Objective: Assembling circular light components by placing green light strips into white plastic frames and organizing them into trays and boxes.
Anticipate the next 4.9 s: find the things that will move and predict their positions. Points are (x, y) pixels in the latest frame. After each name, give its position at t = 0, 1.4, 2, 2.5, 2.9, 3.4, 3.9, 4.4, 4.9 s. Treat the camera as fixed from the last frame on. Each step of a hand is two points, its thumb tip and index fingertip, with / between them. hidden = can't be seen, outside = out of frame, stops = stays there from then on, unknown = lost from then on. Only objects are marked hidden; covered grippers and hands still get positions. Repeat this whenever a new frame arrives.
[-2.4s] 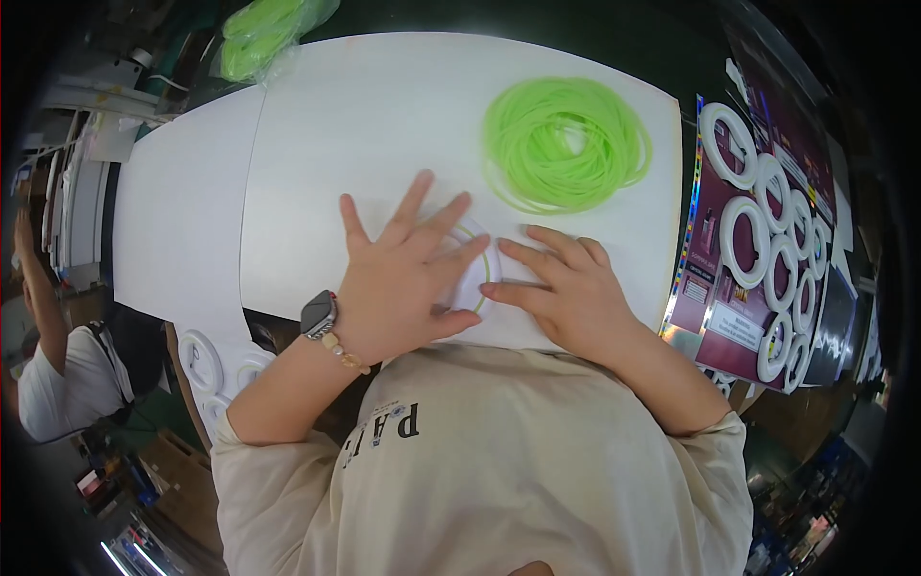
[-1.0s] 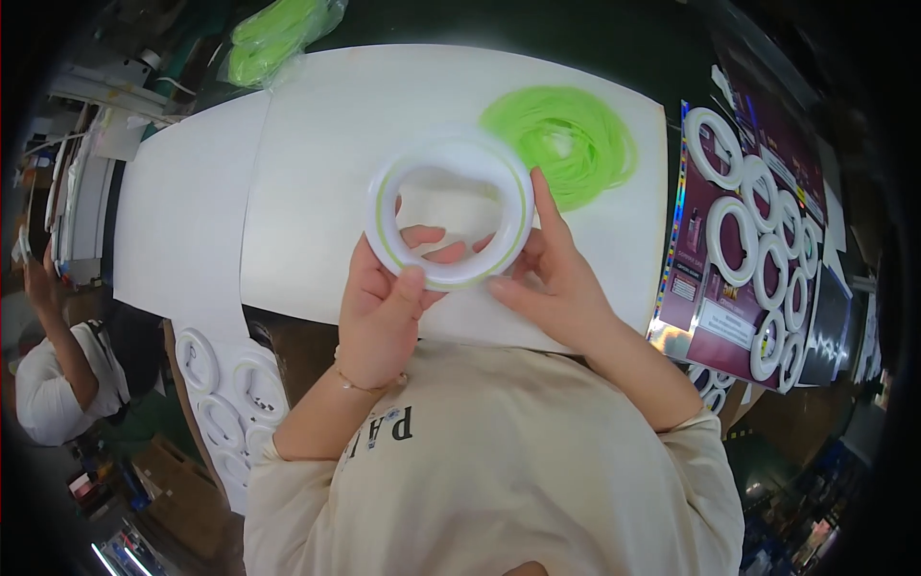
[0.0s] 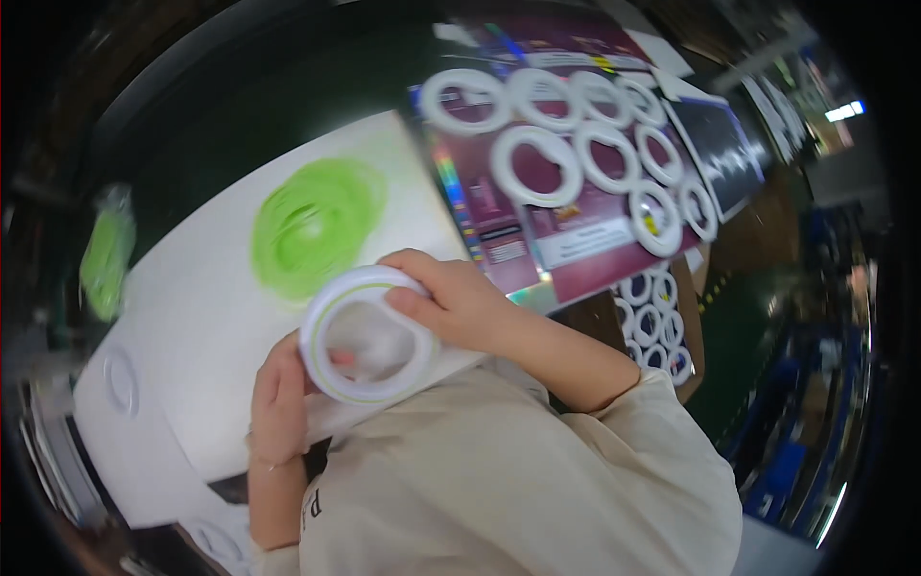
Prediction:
white plastic ring frame: (370, 334) (595, 231) stops
white plastic ring frame: (119, 383) (343, 358) (354, 361) stops
green light strip loop: hidden hidden (315, 269) (318, 254) (248, 280) (210, 327) (145, 471) (136, 465) (150, 419)
sheet with dark glossy and white sides: (719, 154) (704, 136) (708, 134) (701, 133) (698, 128) (745, 82) outside (184, 104) (245, 91)
left hand: (283, 351)/(306, 320) (314, 374)/(316, 340) (324, 286)/(318, 258) (311, 265)/(309, 259) (196, 274)/(203, 261) (166, 353)/(176, 357) (147, 498)/(145, 488) (137, 496)/(134, 485) (145, 450)/(150, 440)
right hand: (407, 296)/(396, 269) (695, 171)/(703, 164) (698, 167)/(707, 161) (685, 159)/(697, 148) (686, 153)/(692, 140) (778, 137)/(769, 127) outside (316, 58)/(310, 67) (398, 58)/(403, 68)

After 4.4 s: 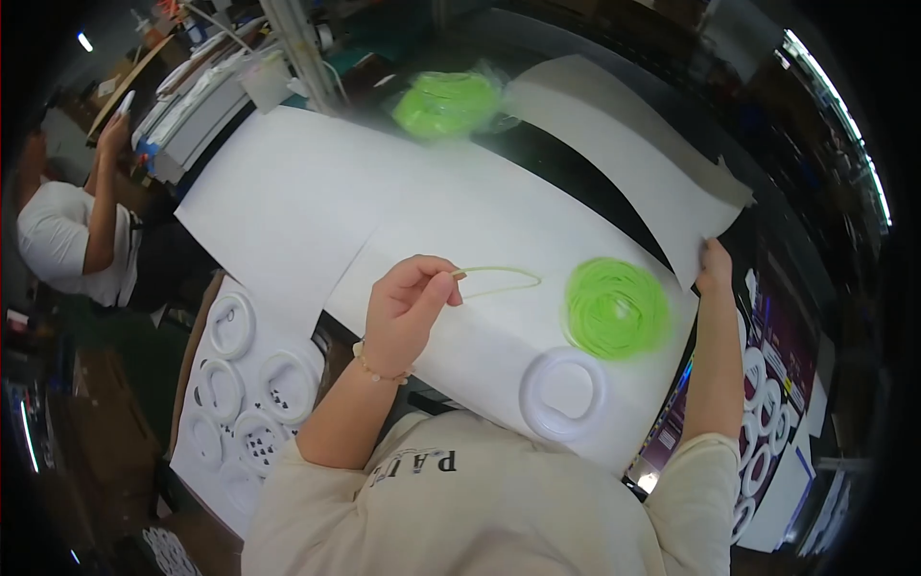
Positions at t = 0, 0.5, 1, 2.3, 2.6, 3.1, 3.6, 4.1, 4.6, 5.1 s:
white plastic ring frame: (564, 393) (564, 393) (564, 393) (564, 393) (564, 393) (564, 393) (564, 393) (564, 393) (560, 388) (548, 382)
green light strip loop: (498, 279) (541, 283) (604, 315) (597, 359) (595, 366) (595, 371) (599, 373) (612, 363) (582, 394) (569, 386)
sheet with dark glossy and white sides: (640, 151) (657, 187) (627, 204) stops
left hand: (444, 279)/(453, 273) (503, 281)/(509, 283) (592, 319)/(593, 316) (564, 345)/(573, 343) (577, 363)/(584, 363) (551, 338)/(554, 333) (575, 350)/(579, 344) (589, 371)/(597, 369) (545, 416)/(558, 418) (540, 434)/(561, 428)
right hand: (710, 235)/(702, 232) (730, 280)/(724, 284) (621, 326)/(617, 309) (614, 385)/(621, 367) (599, 384)/(609, 362) (634, 404)/(646, 400) (616, 409)/(625, 394) (620, 394)/(619, 380) (581, 440)/(572, 430) (589, 443)/(593, 416)

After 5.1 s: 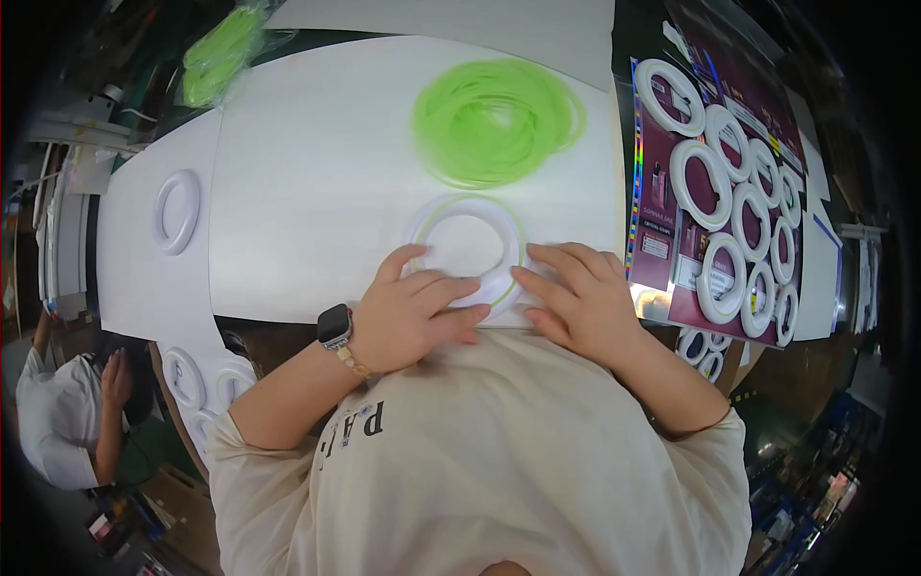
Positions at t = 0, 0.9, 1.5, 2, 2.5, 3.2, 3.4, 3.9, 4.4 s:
white plastic ring frame: (465, 251) (482, 252) (448, 246) (460, 202) (464, 202) (244, 422) (211, 464) (257, 559) (259, 546)
green light strip loop: (468, 251) (495, 250) (454, 243) (461, 201) (462, 202) (224, 477) (201, 511) (254, 567) (255, 556)
left hand: (462, 331)/(482, 314) (466, 310)/(481, 202) (401, 244)/(399, 196) (415, 238)/(402, 191) (413, 248)/(396, 191) (196, 478)/(196, 431) (203, 535)/(183, 502) outside (250, 566)/(245, 568)
right hand: (540, 313)/(522, 277) (555, 296)/(541, 269) (532, 312)/(515, 268) (515, 300)/(530, 201) (525, 230)/(561, 157) (260, 485)/(191, 458) (291, 512)/(256, 524) (283, 501)/(262, 513) (280, 488)/(259, 497)

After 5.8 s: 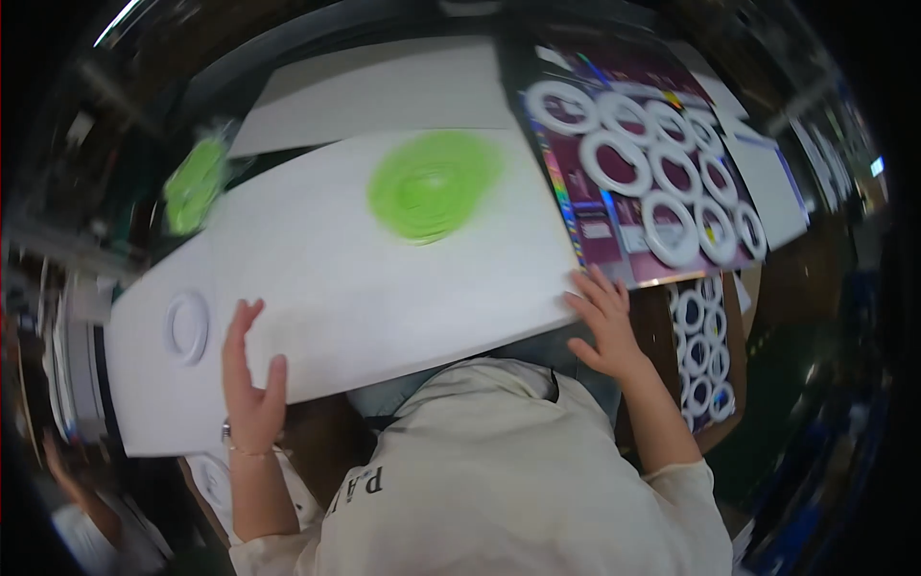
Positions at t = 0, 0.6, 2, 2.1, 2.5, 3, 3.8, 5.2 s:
cardboard box of white rings: (230, 490) (230, 490) (230, 490) (230, 490) (230, 490) (230, 490) outside outside
left hand: (280, 365)/(246, 311) (389, 300)/(360, 251) outside outside outside outside outside outside
right hand: (569, 337)/(568, 297) (531, 281)/(526, 272) (739, 322)/(731, 316) (735, 315)/(727, 311) (656, 509)/(648, 494) outside (241, 574)/(247, 553) outside

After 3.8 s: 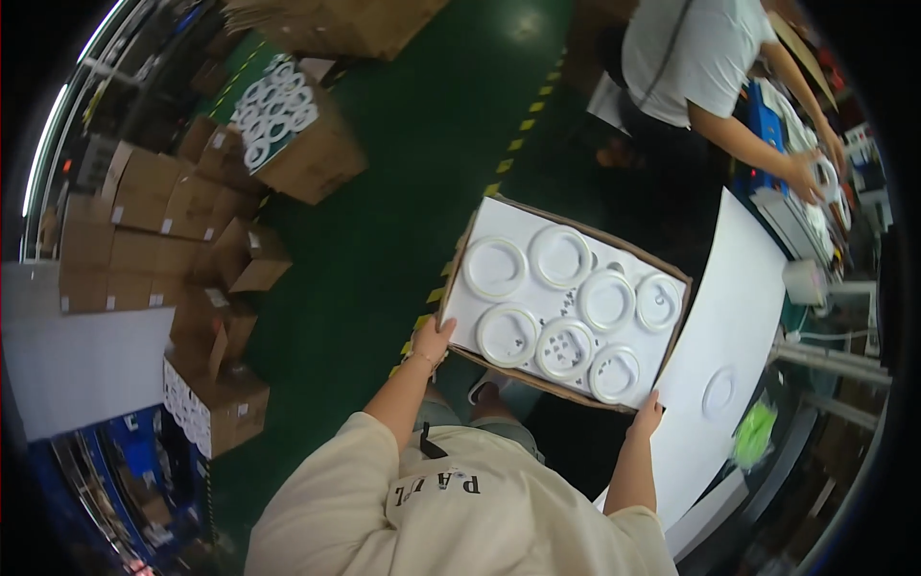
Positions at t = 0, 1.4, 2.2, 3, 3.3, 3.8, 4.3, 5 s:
white plastic ring frame: (495, 268) (477, 262) (283, 297) (225, 238) (225, 223) (242, 200) (223, 203) (225, 202)
cardboard box of white rings: (564, 307) (532, 320) (360, 292) (274, 218) (267, 209) (271, 211) (247, 215) (250, 213)
left hand: (451, 319)/(441, 313) (409, 254)/(410, 255) (227, 328)/(232, 331) (194, 242)/(197, 246) (195, 224)/(198, 227) (209, 197)/(211, 200) (201, 202)/(200, 203) (170, 238)/(174, 239)
right hand: (654, 388)/(650, 390) (611, 376)/(613, 386) (417, 272)/(438, 286) (284, 158)/(296, 162) (276, 158)/(287, 162) (282, 198)/(286, 203) (254, 193)/(259, 201) (236, 216)/(247, 213)

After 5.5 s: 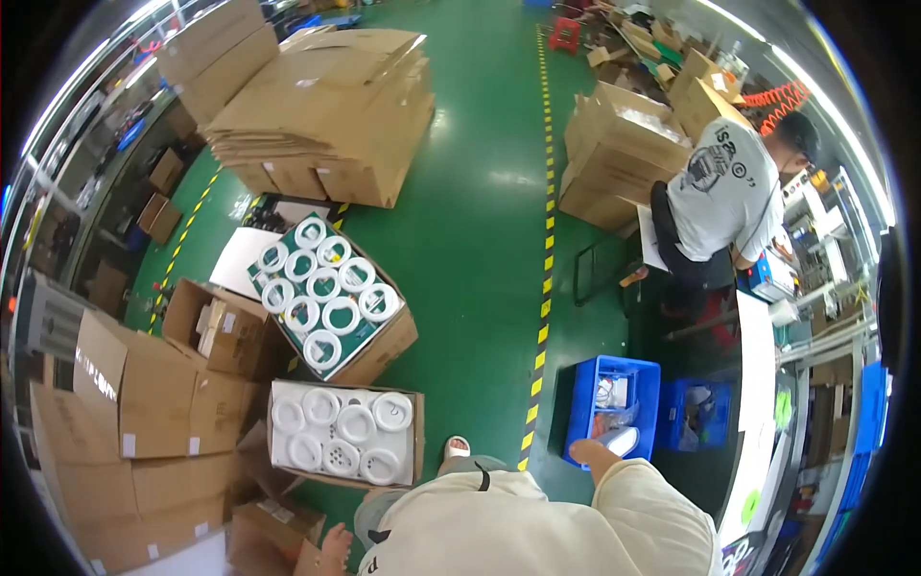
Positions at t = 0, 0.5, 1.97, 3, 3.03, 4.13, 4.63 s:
left hand: (349, 539)/(345, 530) outside outside (623, 552)/(619, 551) (627, 565)/(622, 563) (769, 510)/(764, 509) (794, 425)/(796, 424)
right hand: (567, 455)/(568, 455) (428, 472)/(423, 462) (516, 528)/(513, 521) outside outside outside outside

